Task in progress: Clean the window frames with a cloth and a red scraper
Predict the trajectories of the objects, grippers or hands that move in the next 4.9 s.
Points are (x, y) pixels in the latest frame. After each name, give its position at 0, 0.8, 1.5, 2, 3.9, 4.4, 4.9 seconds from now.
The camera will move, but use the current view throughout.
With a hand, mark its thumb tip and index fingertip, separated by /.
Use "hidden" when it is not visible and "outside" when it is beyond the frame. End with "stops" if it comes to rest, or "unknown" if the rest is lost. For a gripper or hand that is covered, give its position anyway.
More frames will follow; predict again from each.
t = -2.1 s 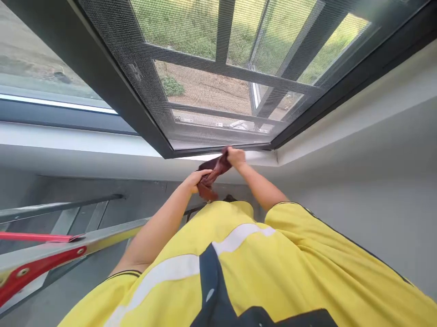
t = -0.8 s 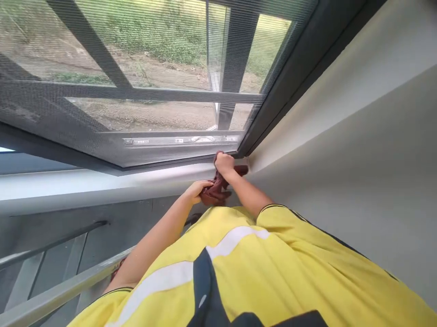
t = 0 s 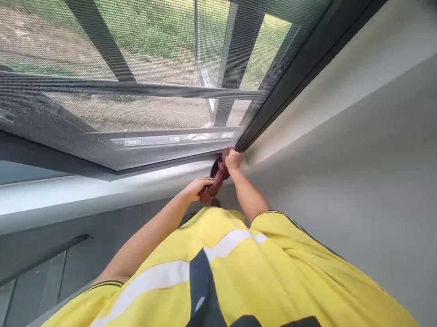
maroon cloth: (217, 178) (179, 189) (162, 192) (152, 197) (172, 180) (189, 183) (205, 181)
left hand: (214, 184)/(215, 181) (187, 190)/(187, 190) (167, 196)/(168, 197) (154, 201)/(154, 202) (176, 189)/(176, 189) (191, 190)/(191, 188) (207, 184)/(207, 182)
right hand: (226, 154)/(225, 157) (174, 166)/(174, 167) unknown

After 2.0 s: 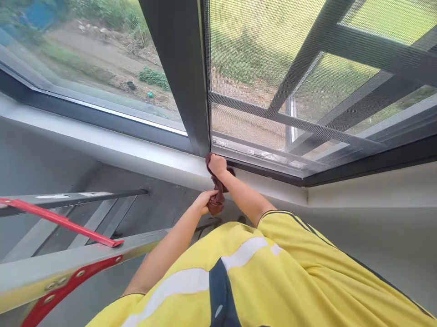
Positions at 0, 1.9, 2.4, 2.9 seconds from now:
maroon cloth: (217, 188) (237, 182) (247, 191) (261, 196)
left hand: (218, 192)/(219, 193) (238, 191)/(239, 191) (250, 198)/(251, 196) (265, 201)/(265, 198)
right hand: (212, 161)/(212, 160) (263, 167)/(258, 167) (262, 170)/(257, 172) (281, 176)/(275, 176)

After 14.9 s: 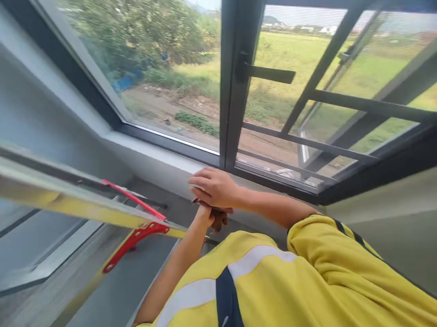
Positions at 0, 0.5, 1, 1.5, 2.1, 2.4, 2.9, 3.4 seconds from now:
maroon cloth: (217, 218) (284, 203) (291, 212) (286, 211) (291, 211) (287, 212) stops
left hand: (221, 187)/(231, 194) (281, 193)/(277, 192) (300, 201)/(299, 206) (298, 200)/(295, 204) stops
right hand: (188, 205)/(183, 188) (308, 196)/(303, 196) (318, 198)/(317, 195) (310, 199)/(310, 195) (321, 201)/(317, 199) (314, 198)/(311, 194) (317, 197)/(314, 199) (317, 196)/(314, 199)

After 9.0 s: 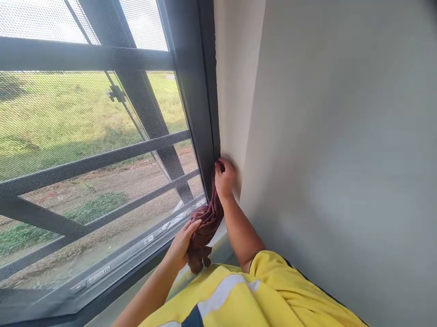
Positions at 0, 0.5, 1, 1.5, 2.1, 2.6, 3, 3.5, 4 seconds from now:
maroon cloth: (206, 226) (205, 226) (202, 221) (194, 105) (197, 92) (170, 33) (161, 141) (180, 238) (175, 241)
left hand: (204, 221)/(203, 215) (204, 220)/(204, 215) (201, 215)/(201, 210) (179, 99)/(186, 96) (176, 104)/(181, 98) (163, 66)/(162, 54) (124, 164)/(112, 145) (161, 229)/(159, 215) (174, 225)/(167, 213)
right hand: (219, 164)/(216, 161) (217, 163)/(213, 158) (217, 159)/(211, 155) outside unknown

